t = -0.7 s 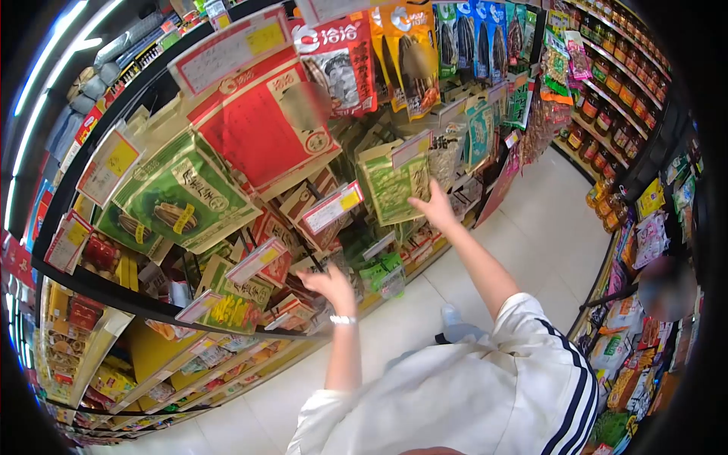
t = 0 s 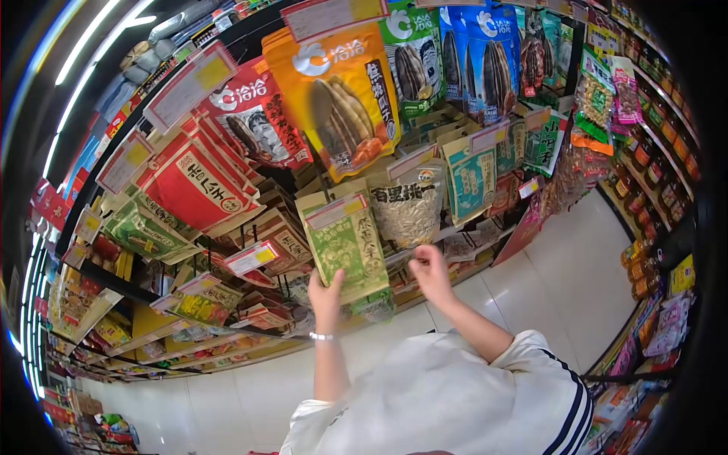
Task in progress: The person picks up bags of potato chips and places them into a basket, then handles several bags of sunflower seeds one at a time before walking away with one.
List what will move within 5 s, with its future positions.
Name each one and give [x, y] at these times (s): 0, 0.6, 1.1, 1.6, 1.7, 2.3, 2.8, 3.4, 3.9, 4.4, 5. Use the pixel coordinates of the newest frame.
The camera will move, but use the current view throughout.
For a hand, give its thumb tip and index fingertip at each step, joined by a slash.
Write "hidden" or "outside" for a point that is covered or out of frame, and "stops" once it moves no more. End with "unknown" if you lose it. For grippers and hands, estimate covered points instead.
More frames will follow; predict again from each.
light green sunflower seed bag: [345, 245] [351, 213] stops
clear bag of white sunflower seeds: [407, 207] [406, 203] [418, 219] [404, 203] stops
teal and cream sunflower seed bag: [471, 179] [471, 179] [471, 179] [466, 179] [473, 181] [487, 196] [499, 204] [492, 195] [493, 193] [490, 203] [488, 193]
left hand: [341, 270]/[332, 265] [372, 250]/[337, 250] [418, 251]/[403, 237] [398, 237]/[370, 231] [408, 244]/[373, 233] [480, 228]/[469, 216] [501, 240]/[483, 230] [455, 282]/[439, 271] [420, 343]/[420, 342] [430, 351]/[432, 351] [429, 365]/[431, 367]
right hand: [411, 263]/[419, 248] [417, 235]/[428, 217] [454, 241]/[458, 228] [473, 208]/[490, 180] [477, 211]/[494, 186] [490, 225]/[490, 212] [512, 237]/[509, 218] [502, 216]/[497, 201] [513, 207]/[509, 190] [510, 213]/[507, 194] [507, 204]/[502, 186]

